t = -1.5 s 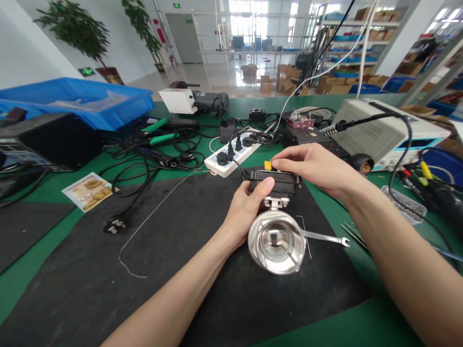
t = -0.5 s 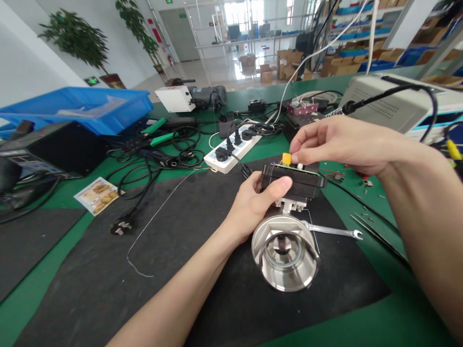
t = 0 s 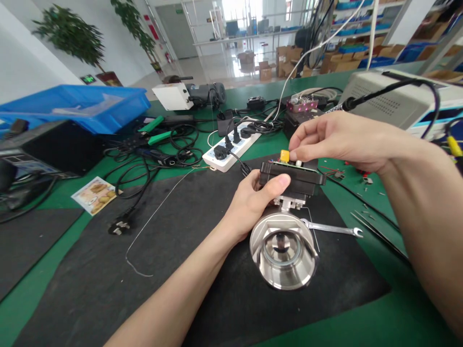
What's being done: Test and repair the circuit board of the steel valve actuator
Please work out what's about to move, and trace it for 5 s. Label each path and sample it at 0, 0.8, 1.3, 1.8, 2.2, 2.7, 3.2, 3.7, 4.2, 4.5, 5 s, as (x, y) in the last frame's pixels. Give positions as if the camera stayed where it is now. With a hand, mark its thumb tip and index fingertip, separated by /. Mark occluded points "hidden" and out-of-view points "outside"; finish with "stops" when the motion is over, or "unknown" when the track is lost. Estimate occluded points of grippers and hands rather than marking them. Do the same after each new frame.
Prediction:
steel ball valve with black actuator: (285, 220) (288, 222) (285, 219) (272, 213) (271, 214) (274, 212) stops
left hand: (288, 175)/(283, 175) (295, 176)/(286, 174) (289, 174)/(286, 171) (268, 170)/(270, 172) (264, 174)/(266, 173) (268, 169)/(271, 170) stops
right hand: (289, 158)/(291, 153) (292, 161)/(298, 155) (290, 157)/(296, 148) (272, 115)/(266, 117) (249, 121)/(252, 121) (251, 107)/(252, 121) stops

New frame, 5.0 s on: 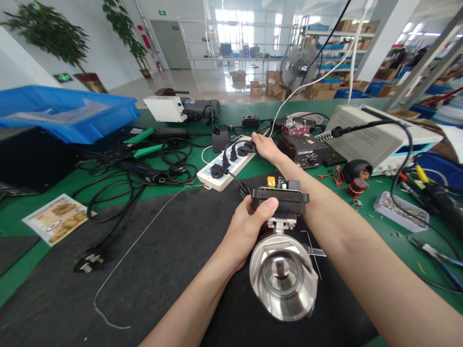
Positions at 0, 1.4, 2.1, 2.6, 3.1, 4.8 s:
steel ball valve with black actuator: (281, 241) (285, 238) (283, 239) (274, 236) (274, 230) (275, 232)
left hand: (276, 197)/(277, 195) (276, 197)/(274, 199) (276, 195)/(274, 200) (272, 200)/(270, 202) stops

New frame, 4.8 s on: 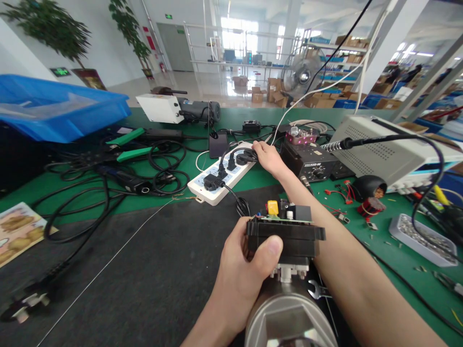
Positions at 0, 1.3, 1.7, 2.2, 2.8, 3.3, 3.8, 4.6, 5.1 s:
steel ball valve with black actuator: (287, 282) (292, 292) (293, 293) (289, 292) (289, 297) (289, 296) (288, 292) (287, 284) (283, 264)

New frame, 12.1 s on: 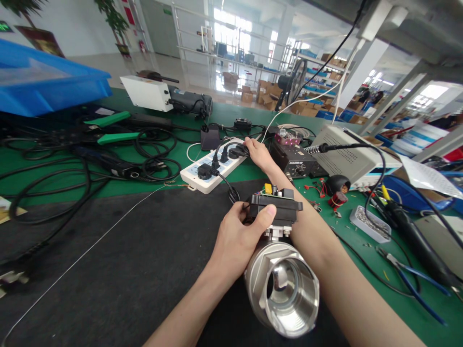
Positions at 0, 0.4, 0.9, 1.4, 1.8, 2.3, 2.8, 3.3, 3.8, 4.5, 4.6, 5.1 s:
steel ball valve with black actuator: (278, 251) (278, 251) (278, 251) (272, 265) outside hidden hidden outside (279, 295) (272, 278) (272, 276) (267, 297)
left hand: (273, 205)/(266, 209) (273, 205)/(265, 209) (272, 205)/(265, 208) (272, 214)/(267, 215) outside/(320, 276) unknown
right hand: (246, 137)/(242, 145) (246, 137)/(242, 145) (245, 137)/(242, 146) (264, 92)/(257, 103) (398, 252)/(373, 234) outside outside outside/(325, 267) (287, 223)/(263, 215) (279, 240)/(265, 214) (278, 238)/(266, 214) (265, 258)/(268, 214)

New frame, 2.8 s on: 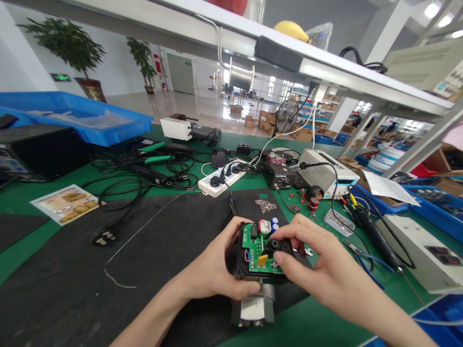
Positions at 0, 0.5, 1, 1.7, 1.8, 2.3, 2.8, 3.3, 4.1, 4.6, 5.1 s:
steel ball valve with black actuator: (259, 279) (258, 273) (253, 236) (251, 231) (251, 230) (247, 238) stops
left hand: (260, 292)/(258, 234) (257, 284)/(255, 227) (249, 210)/(246, 204) (245, 205)/(242, 195) (245, 191)/(242, 188) (247, 179)/(244, 187) (248, 192)/(248, 195) (246, 194)/(244, 199) (243, 196)/(241, 202) stops
right hand: (279, 256)/(273, 245) (268, 277)/(273, 218) (257, 198)/(249, 201) (253, 207)/(250, 201) (253, 207)/(250, 201) (246, 215)/(251, 200) (248, 213)/(252, 200) (246, 216)/(252, 199) stops

